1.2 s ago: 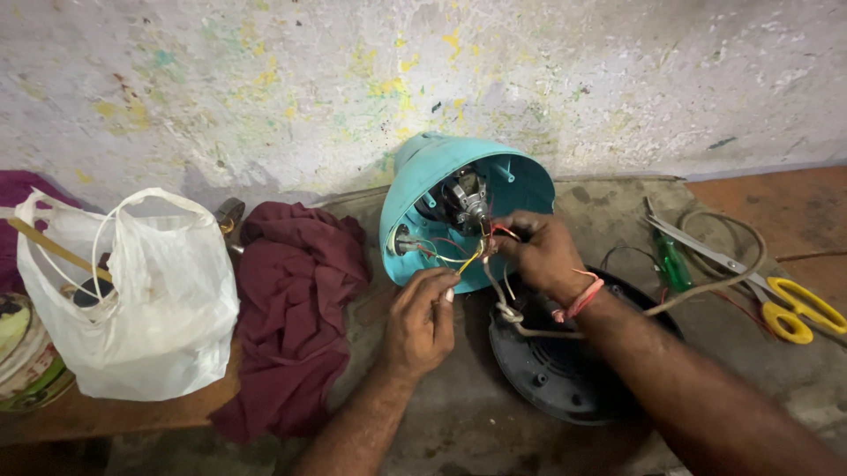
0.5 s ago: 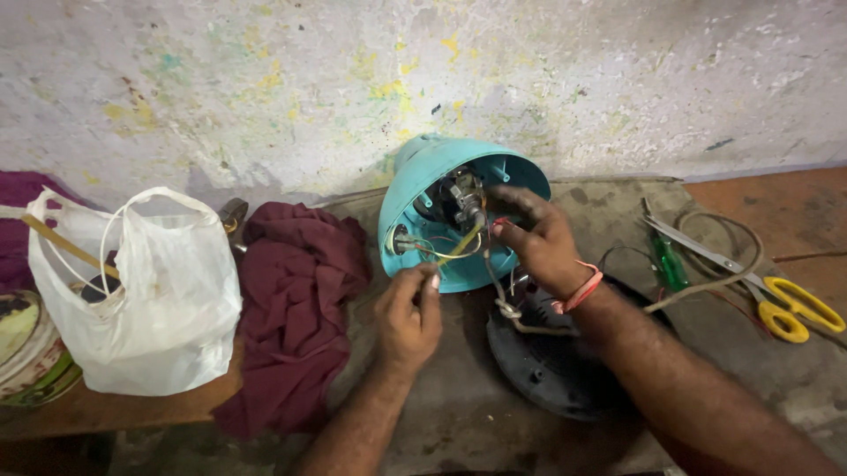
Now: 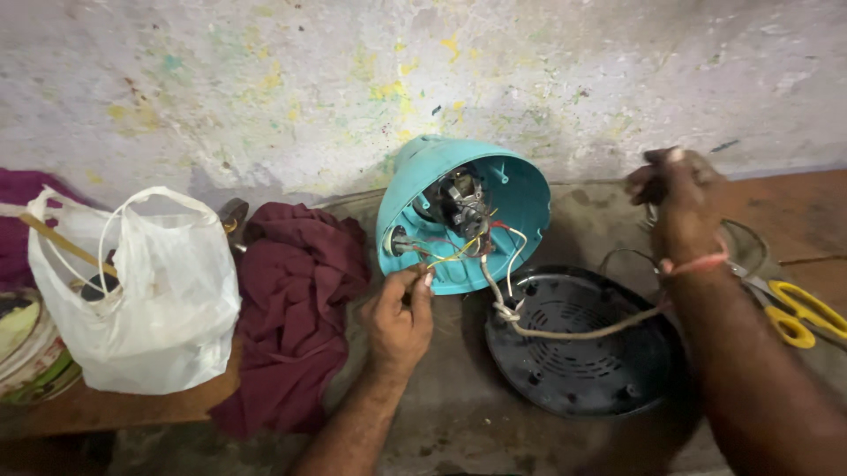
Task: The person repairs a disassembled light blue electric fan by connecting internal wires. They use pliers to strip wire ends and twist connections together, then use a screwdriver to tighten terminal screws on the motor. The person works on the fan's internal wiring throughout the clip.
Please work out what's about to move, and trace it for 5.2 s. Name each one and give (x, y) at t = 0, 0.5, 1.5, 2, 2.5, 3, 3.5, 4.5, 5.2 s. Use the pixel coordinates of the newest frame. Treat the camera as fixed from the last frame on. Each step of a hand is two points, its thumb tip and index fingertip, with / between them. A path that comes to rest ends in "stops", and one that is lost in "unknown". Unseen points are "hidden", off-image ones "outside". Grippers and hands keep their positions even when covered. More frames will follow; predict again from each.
yellow and black motor wires: (454, 257) (458, 257) (447, 261) (450, 263) (449, 262) (451, 262) (464, 272) (440, 287) (436, 269)
left hand: (425, 275)/(422, 270) (430, 276)/(425, 268) (411, 279)/(410, 268) (412, 277)/(412, 275) (413, 277)/(412, 276) (415, 278)/(415, 273) (432, 286)/(430, 274) (425, 304)/(423, 285) (404, 289)/(399, 283)
right hand: (668, 150)/(643, 159) (612, 187)/(611, 198) (604, 199)/(602, 203) (603, 199)/(601, 203) (606, 198)/(605, 205) (608, 200)/(605, 204) (623, 180)/(621, 180) (454, 312)/(443, 301) (494, 263)/(491, 233)

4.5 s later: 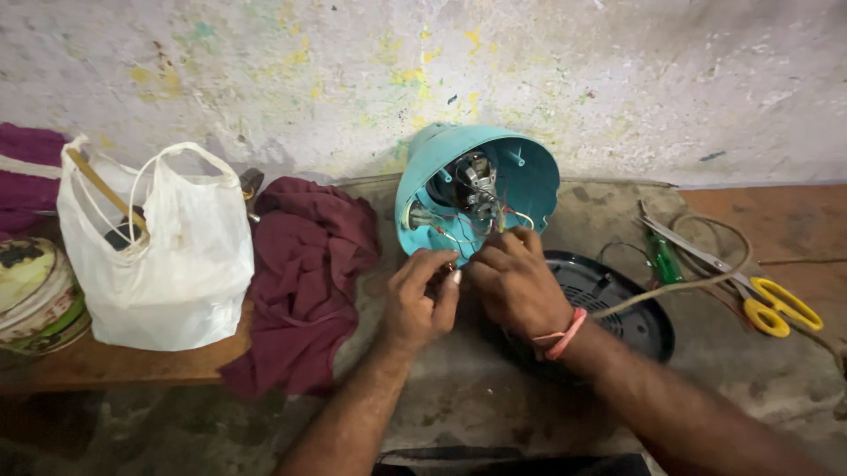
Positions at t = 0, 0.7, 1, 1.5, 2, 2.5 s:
yellow and black motor wires: (467, 259) (465, 241) (470, 240) (468, 214) (476, 216) (482, 227)
left hand: (453, 274)/(453, 255) (433, 258)/(428, 253) (440, 263)/(437, 252) (449, 236)/(458, 209) (470, 224)/(471, 195) (474, 229)/(477, 219)
right hand: (477, 285)/(468, 273) (519, 240)/(519, 211) (508, 222)/(496, 208) (483, 232)/(479, 223) (486, 232)/(482, 218) (489, 228)/(488, 219)

